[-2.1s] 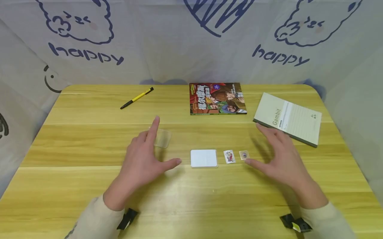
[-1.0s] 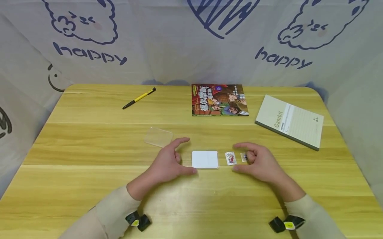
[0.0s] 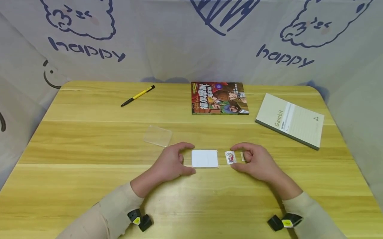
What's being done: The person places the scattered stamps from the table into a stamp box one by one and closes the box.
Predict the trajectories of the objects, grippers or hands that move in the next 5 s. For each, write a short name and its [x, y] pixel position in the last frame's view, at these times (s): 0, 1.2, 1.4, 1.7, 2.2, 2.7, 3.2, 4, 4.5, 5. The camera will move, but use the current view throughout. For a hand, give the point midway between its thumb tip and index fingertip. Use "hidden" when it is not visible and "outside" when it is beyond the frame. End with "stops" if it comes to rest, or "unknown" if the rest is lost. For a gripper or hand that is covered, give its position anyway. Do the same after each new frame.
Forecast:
white stamp with red picture: [230, 157] [217, 155] [211, 155] [204, 157] [201, 157] stops
right hand: [228, 156] [214, 155] [209, 155] [203, 156] [200, 157] [199, 157] [205, 156] [232, 156] [242, 154] [241, 155]

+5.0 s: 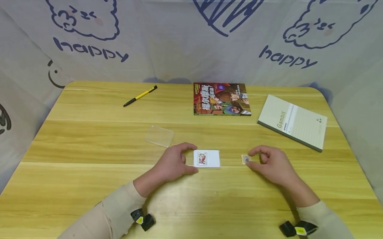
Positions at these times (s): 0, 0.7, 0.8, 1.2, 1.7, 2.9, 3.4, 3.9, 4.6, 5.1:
small tan stamp with dark emblem: [246, 159] [245, 161] [245, 161] [241, 160] [228, 158] [215, 158] stops
right hand: [243, 157] [242, 160] [242, 160] [238, 158] [226, 157] [213, 157] stops

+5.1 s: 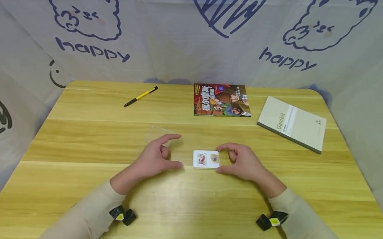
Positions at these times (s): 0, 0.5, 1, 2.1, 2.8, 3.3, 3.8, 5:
clear plastic box lid: [159, 134] [159, 134] [159, 137] [174, 140] [204, 154] [207, 157] stops
left hand: [181, 149] [155, 134] [155, 136] [167, 140] [194, 152] [198, 156] stops

